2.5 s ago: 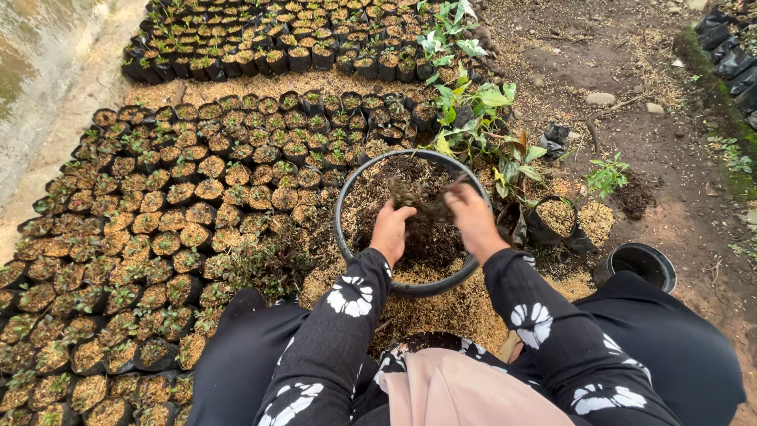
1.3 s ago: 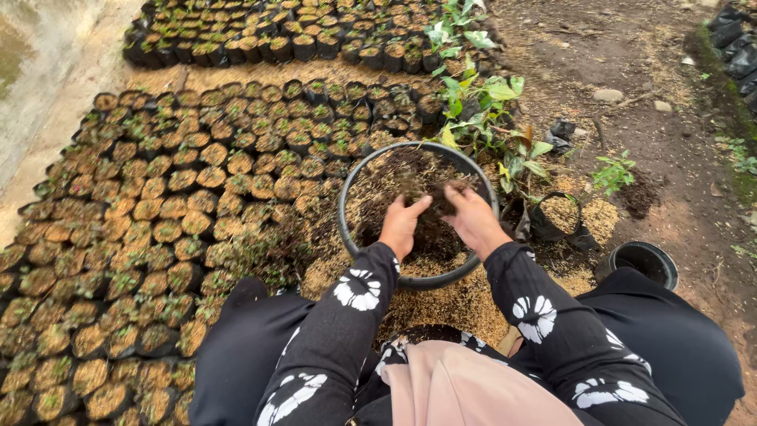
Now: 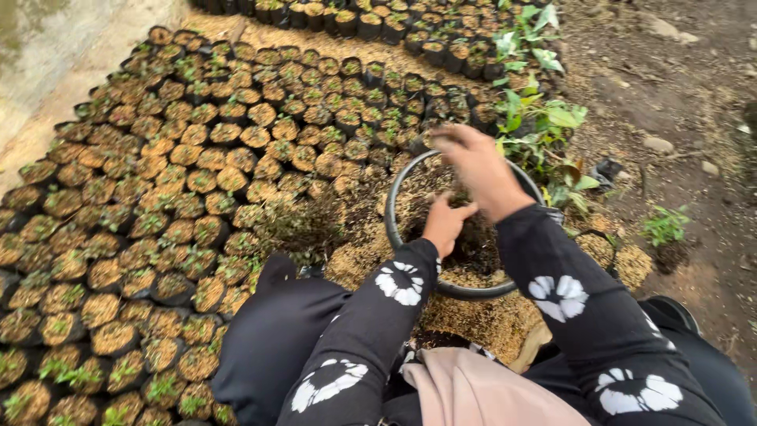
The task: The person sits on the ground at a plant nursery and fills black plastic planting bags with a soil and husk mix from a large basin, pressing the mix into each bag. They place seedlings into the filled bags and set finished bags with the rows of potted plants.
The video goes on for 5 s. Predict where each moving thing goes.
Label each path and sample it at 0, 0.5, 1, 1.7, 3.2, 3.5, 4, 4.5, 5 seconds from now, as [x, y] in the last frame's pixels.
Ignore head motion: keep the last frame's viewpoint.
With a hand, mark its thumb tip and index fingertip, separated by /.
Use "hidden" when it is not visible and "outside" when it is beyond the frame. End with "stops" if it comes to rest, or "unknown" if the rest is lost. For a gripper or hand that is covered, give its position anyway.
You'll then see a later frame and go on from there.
seedling clump with soil-covered roots: [459, 199] [460, 185] [483, 187] [484, 187] [488, 188] [488, 187] [491, 184] [487, 185] [487, 196]
left hand: [475, 204]/[461, 189] [463, 191]/[455, 184] [484, 194]/[478, 185] [478, 188]/[476, 180] [482, 202]/[482, 197] [478, 195]/[478, 190] [477, 189]/[478, 188] [482, 196]/[480, 196] [479, 193]/[481, 188]
right hand: [441, 146]/[436, 133] [473, 208]/[473, 193] [496, 205]/[495, 199] [488, 204]/[489, 194] [496, 203]/[502, 193] [517, 192]/[518, 187] [491, 201]/[489, 188] [490, 202]/[491, 196] [493, 202]/[489, 195]

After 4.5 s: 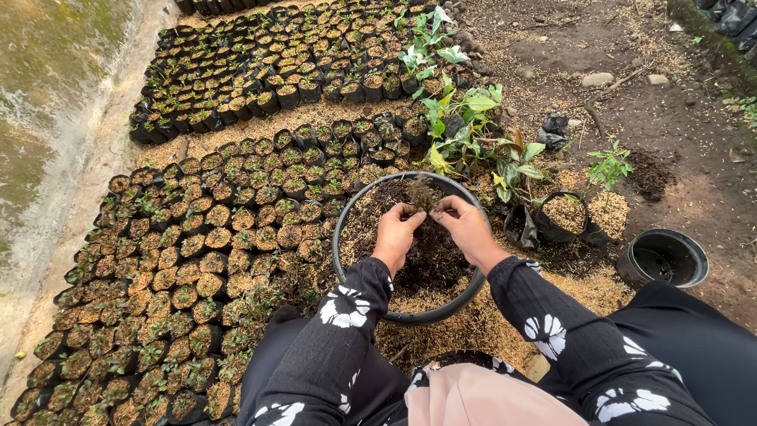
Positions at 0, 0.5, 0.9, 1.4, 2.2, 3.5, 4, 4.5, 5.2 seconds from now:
seedling clump with soil-covered roots: [423, 201] [428, 211] [424, 207] [421, 201] [429, 206] [430, 204] [431, 204] [435, 207] [457, 202]
left hand: [422, 213]/[423, 213] [417, 212]/[420, 206] [425, 214]/[426, 209] [419, 212]/[419, 209] [429, 220]/[430, 212] [429, 216]/[431, 208] [428, 217]/[430, 208] [426, 219]/[424, 214] [385, 218]/[385, 210]
right hand: [432, 215]/[433, 208] [437, 214]/[432, 207] [433, 220]/[428, 211] [429, 219]/[432, 206] [437, 215]/[434, 202] [440, 210]/[434, 200] [437, 214]/[431, 206] [436, 215]/[434, 208] [447, 205]/[445, 198]

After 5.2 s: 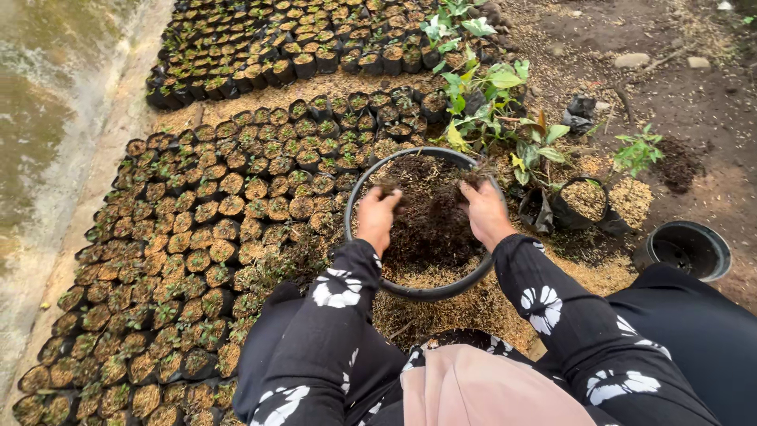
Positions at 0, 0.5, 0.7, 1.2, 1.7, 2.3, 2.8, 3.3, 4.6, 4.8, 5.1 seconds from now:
seedling clump with soil-covered roots: [473, 180] [456, 166] [453, 174] [421, 179] [426, 161] [428, 168] [415, 169] [427, 158] [448, 166] stops
small seedling tuft with roots: [388, 186] [339, 180] [294, 209] hidden hidden hidden hidden hidden hidden hidden hidden
left hand: [398, 192]/[399, 184] [346, 186]/[350, 178] [292, 208]/[296, 201] [382, 205]/[379, 195] [424, 176]/[426, 172] [432, 173]/[433, 163] [409, 151]/[405, 148] [424, 152]/[420, 148] [443, 177]/[442, 174] [446, 181]/[445, 179] [441, 177]/[439, 173]
right hand: [462, 182]/[461, 175] [451, 174]/[451, 162] [449, 171]/[445, 155] [423, 188]/[418, 179] [435, 169]/[432, 157] [432, 191]/[433, 171] [430, 203]/[433, 193] [443, 183]/[441, 164] [463, 172]/[461, 152] [458, 171]/[459, 155] [457, 172]/[462, 159]

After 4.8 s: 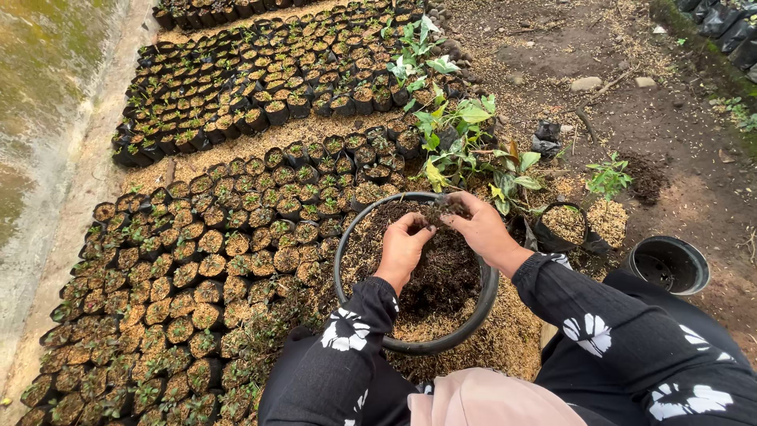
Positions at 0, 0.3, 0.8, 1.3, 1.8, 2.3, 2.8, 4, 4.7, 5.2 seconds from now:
seedling clump with soil-covered roots: [436, 215] [434, 215] [429, 214] [426, 216] [424, 216] [427, 221] [425, 232] stops
left hand: [433, 228]/[432, 225] [427, 223]/[425, 219] [425, 223]/[421, 221] [425, 222]/[421, 221] [431, 222]/[431, 221] [424, 221]/[422, 219] [420, 225]/[417, 221] [422, 233]/[421, 230] [421, 230]/[424, 229] [420, 235]/[421, 235]
right hand: [444, 218]/[443, 201] [443, 219]/[446, 205] [442, 218]/[443, 187] [440, 216]/[432, 200] [441, 214]/[433, 202] [435, 227]/[434, 214] [434, 234]/[430, 222] [434, 239]/[431, 231] [435, 233]/[430, 225] [434, 242]/[430, 233]

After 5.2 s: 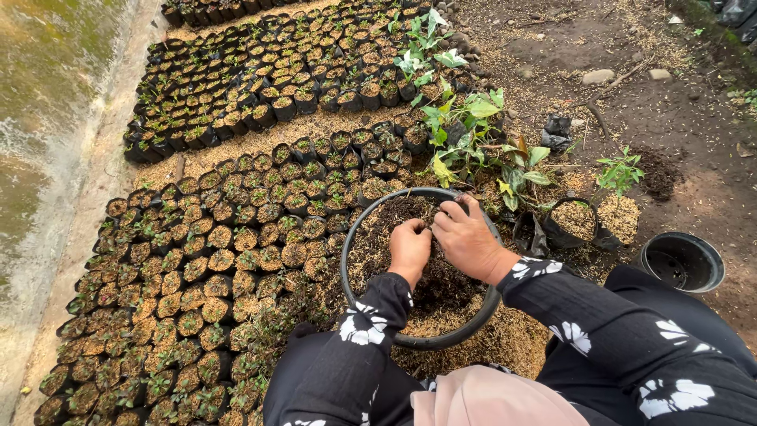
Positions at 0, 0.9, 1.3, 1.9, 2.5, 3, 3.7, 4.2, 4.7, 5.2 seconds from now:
seedling clump with soil-covered roots: [431, 228] [436, 231] [429, 230] [431, 222] [396, 228] [403, 218] [415, 201] [434, 212] [437, 211] [440, 211]
left hand: [428, 230]/[429, 230] [433, 234]/[438, 231] [427, 229]/[432, 224] [430, 224]/[437, 218] [387, 206]/[392, 203] [431, 217]/[427, 214] [416, 205]/[419, 201] [436, 218]/[438, 211] stops
right hand: [441, 237]/[437, 228] [442, 238]/[439, 229] [446, 228]/[436, 221] [452, 230]/[437, 222] [443, 246]/[433, 240] [402, 207]/[394, 204] [436, 215]/[433, 205] [443, 228]/[437, 219] [448, 216]/[443, 212] [448, 215]/[445, 200]

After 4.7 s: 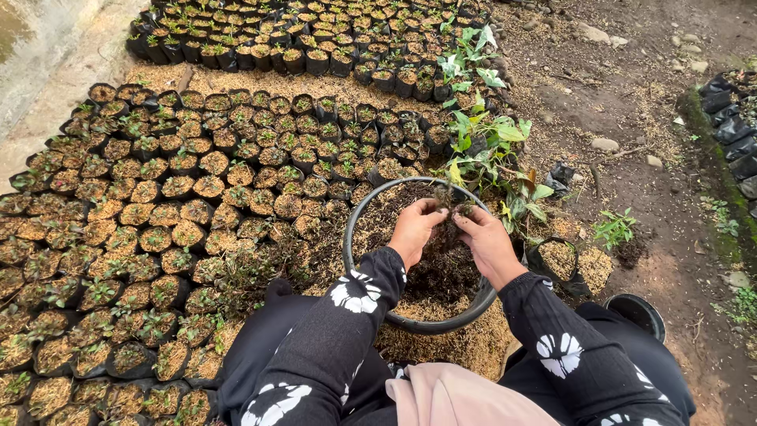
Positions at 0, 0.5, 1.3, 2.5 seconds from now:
left hand: [444, 211]/[446, 207] [447, 214]/[450, 211] [450, 219]/[446, 214] [451, 221]/[452, 221]

